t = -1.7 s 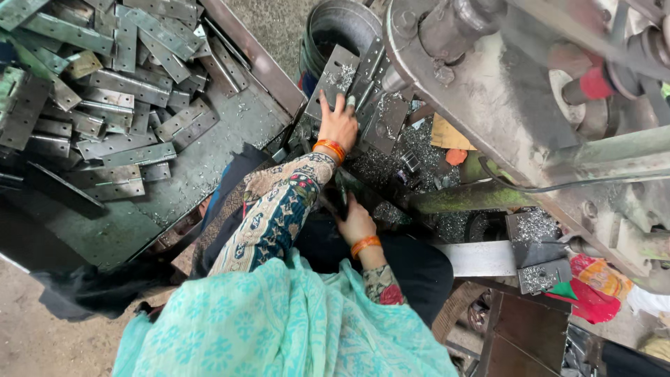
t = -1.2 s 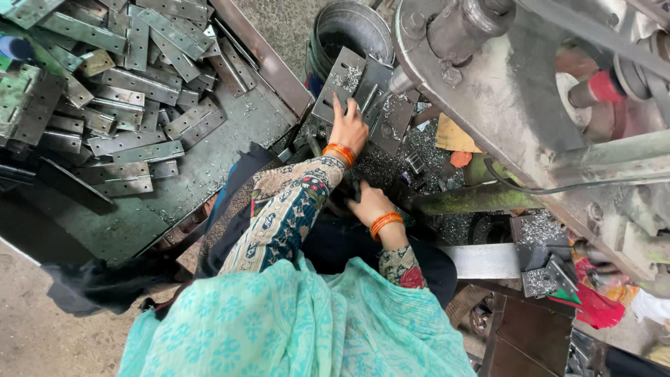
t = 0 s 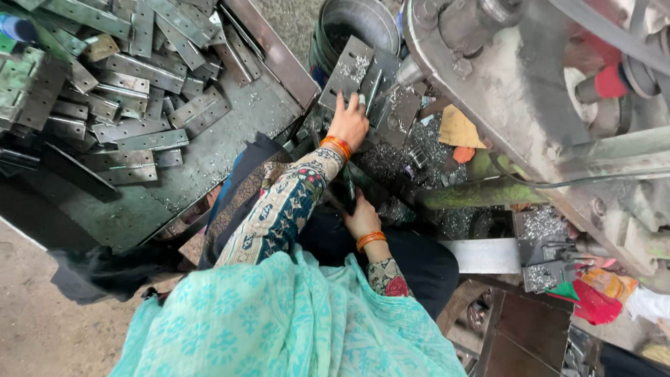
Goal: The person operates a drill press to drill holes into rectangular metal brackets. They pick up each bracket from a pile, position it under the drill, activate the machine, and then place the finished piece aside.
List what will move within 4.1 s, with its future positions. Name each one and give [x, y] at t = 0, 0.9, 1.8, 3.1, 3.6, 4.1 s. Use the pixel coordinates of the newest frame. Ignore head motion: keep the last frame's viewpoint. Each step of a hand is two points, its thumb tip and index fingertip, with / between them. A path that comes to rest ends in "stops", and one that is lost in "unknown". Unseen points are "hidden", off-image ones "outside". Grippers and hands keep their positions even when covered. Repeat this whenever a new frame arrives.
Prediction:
steel hinge bracket: [373, 92] [375, 88] [375, 76] [367, 114] [381, 129] [365, 113]
dark metal drill lever handle: [351, 195] [357, 182] [355, 187] [355, 174] [355, 181] [355, 181]
left hand: [360, 126]/[356, 122] [360, 119]/[358, 115] [363, 110]/[363, 102] [350, 142]/[352, 133] [353, 115]/[355, 107] [351, 149]/[351, 127]
right hand: [343, 209]/[357, 185] [351, 199]/[365, 180] [348, 204]/[361, 183] [352, 188]/[364, 177] [405, 136]/[411, 131] [360, 151]/[363, 132]

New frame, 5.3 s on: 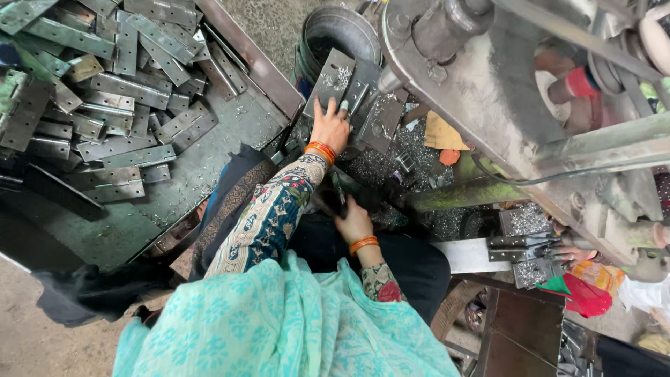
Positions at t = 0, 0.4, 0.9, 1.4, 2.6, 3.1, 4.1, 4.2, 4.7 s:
steel hinge bracket: [357, 103] [357, 97] [362, 99] [371, 82] stops
steel hinge bracket: [139, 157] [139, 157] [139, 157] [139, 157] [139, 157] [144, 157] [264, 76] [324, 78] [365, 121]
dark metal drill lever handle: [340, 196] [345, 184] [345, 197] [340, 200] [340, 190] [339, 186] [347, 184] stops
left hand: [344, 129]/[343, 123] [347, 126]/[344, 123] [347, 124]/[347, 118] [354, 117]/[353, 113] [253, 114]/[254, 104] [197, 155]/[202, 146] [276, 92]/[264, 72] [328, 102]/[324, 86] [350, 146]/[350, 126]
right hand: [334, 213]/[348, 190] [343, 198]/[355, 181] [338, 212]/[351, 188] [328, 220]/[345, 198] [344, 205]/[354, 192] stops

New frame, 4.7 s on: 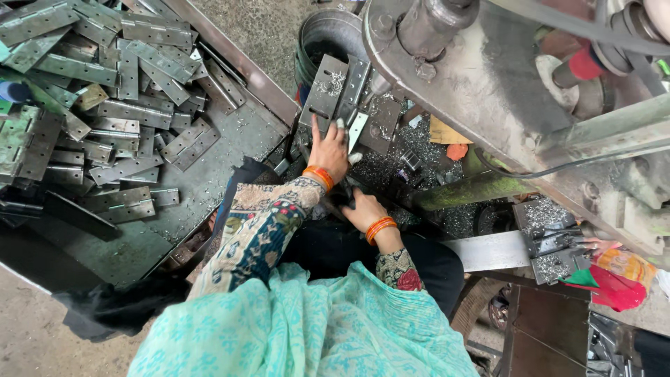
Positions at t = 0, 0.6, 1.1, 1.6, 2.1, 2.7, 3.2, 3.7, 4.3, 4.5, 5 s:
steel hinge bracket: [352, 131] [350, 124] [352, 122] [348, 112] [351, 107] [350, 99] [357, 90] [349, 117] [344, 135] [361, 149] [346, 127]
dark metal drill lever handle: [348, 193] [346, 191] [340, 214] [345, 196] [345, 199] [338, 205] [338, 211] [346, 192] stops
left hand: [344, 155]/[342, 135] [350, 141]/[344, 134] [344, 141]/[342, 135] [343, 135]/[340, 132] [342, 134]/[344, 127] [344, 131]/[342, 125] [346, 120]/[346, 111] [337, 152]/[334, 147] [338, 157]/[340, 147] [340, 139]/[335, 132] [334, 139]/[330, 122]
right hand: [342, 209]/[355, 191] [343, 207]/[356, 188] [330, 230]/[345, 206] [342, 212]/[353, 191] [341, 216]/[353, 198] [334, 222]/[348, 197] [327, 229]/[342, 208] [341, 206]/[352, 190] [353, 193]/[365, 178] [378, 160]/[392, 142] [349, 163]/[349, 143]

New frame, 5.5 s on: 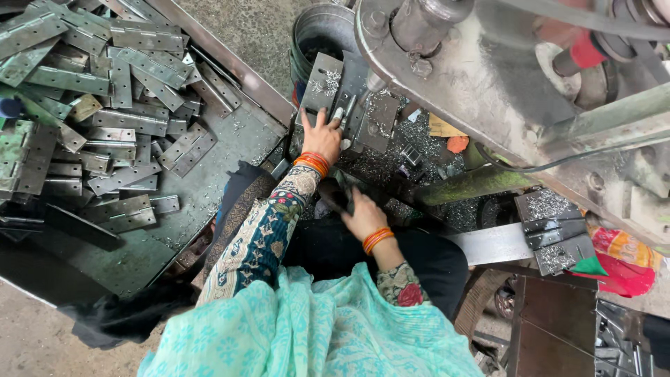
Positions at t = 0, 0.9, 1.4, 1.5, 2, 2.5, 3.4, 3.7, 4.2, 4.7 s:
steel hinge bracket: [347, 113] [347, 97] [345, 91] [347, 89] [354, 81] [350, 87] [350, 87] [350, 87] [350, 87] [352, 75]
steel hinge bracket: [186, 150] [186, 150] [186, 150] [186, 150] [186, 150] [186, 150] [209, 158] [247, 110] [341, 130] [342, 118]
dark metal drill lever handle: [347, 195] [338, 203] [331, 212] [333, 210] [333, 212] [336, 197] [336, 195] [340, 198] [345, 195] [341, 208]
left hand: [335, 140]/[337, 132] [338, 130]/[335, 125] [340, 123]/[340, 116] [338, 124]/[338, 117] [345, 108]/[343, 103] [300, 131]/[302, 117] [214, 167]/[184, 158] [259, 127]/[240, 110] [340, 166]/[340, 157] [330, 156]/[343, 144]
right hand: [342, 217]/[356, 187] [333, 226]/[347, 199] [327, 231]/[342, 203] [326, 229]/[341, 205] [328, 227]/[343, 201] [339, 215]/[350, 196] [339, 214]/[348, 195] [337, 216]/[348, 195] [340, 211]/[353, 187] [337, 227]/[350, 199]

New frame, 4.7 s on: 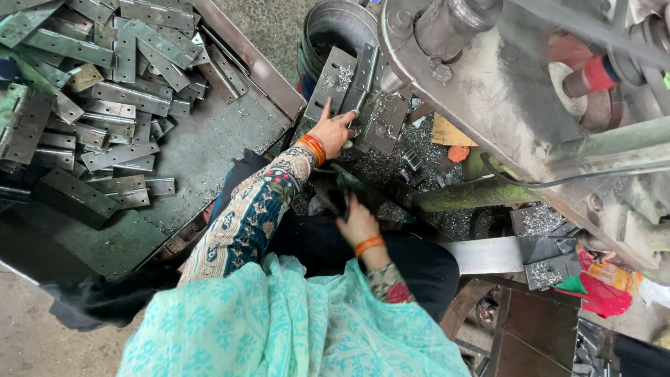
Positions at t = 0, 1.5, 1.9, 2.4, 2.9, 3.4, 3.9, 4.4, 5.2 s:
steel hinge bracket: [354, 110] [356, 107] [354, 104] [354, 99] [365, 102] [360, 92] [356, 81] stops
dark metal drill lever handle: [344, 199] [340, 203] [349, 185] [347, 195] [342, 205] [336, 207] [346, 187] [341, 202] [345, 191]
left hand: [337, 147]/[351, 137] [340, 146]/[350, 134] [344, 134]/[345, 126] [347, 123]/[345, 121] [350, 127]/[347, 122] [348, 123]/[349, 119] [346, 119]/[347, 110] [347, 116]/[346, 107] [348, 123]/[344, 119]
right hand: [339, 218]/[354, 192] [334, 221]/[350, 194] [345, 204]/[356, 190] [342, 207]/[355, 185] [331, 223]/[347, 201] [330, 223]/[345, 201] [345, 203]/[356, 185] [338, 216]/[350, 193] [341, 206]/[352, 190]

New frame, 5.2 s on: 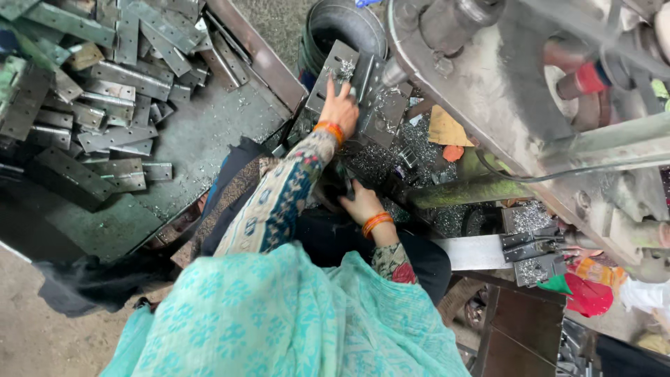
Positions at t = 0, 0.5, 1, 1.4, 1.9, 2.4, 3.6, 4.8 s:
steel hinge bracket: [365, 80] [353, 114] [377, 126] [356, 111] [358, 109] [357, 105] [358, 97] [362, 84]
left hand: [352, 119]/[349, 115] [338, 146]/[337, 138] [355, 118]/[356, 111] [346, 132]/[342, 113] [342, 140]/[343, 127] [345, 137]/[342, 127] [350, 124]/[348, 120] [356, 117]/[351, 111]
right hand: [341, 201]/[352, 186] [340, 193]/[354, 176] [396, 141]/[403, 133] [355, 151]/[356, 133] [335, 221]/[354, 190] [340, 204]/[354, 183] [343, 204]/[355, 182] [334, 208]/[348, 185]

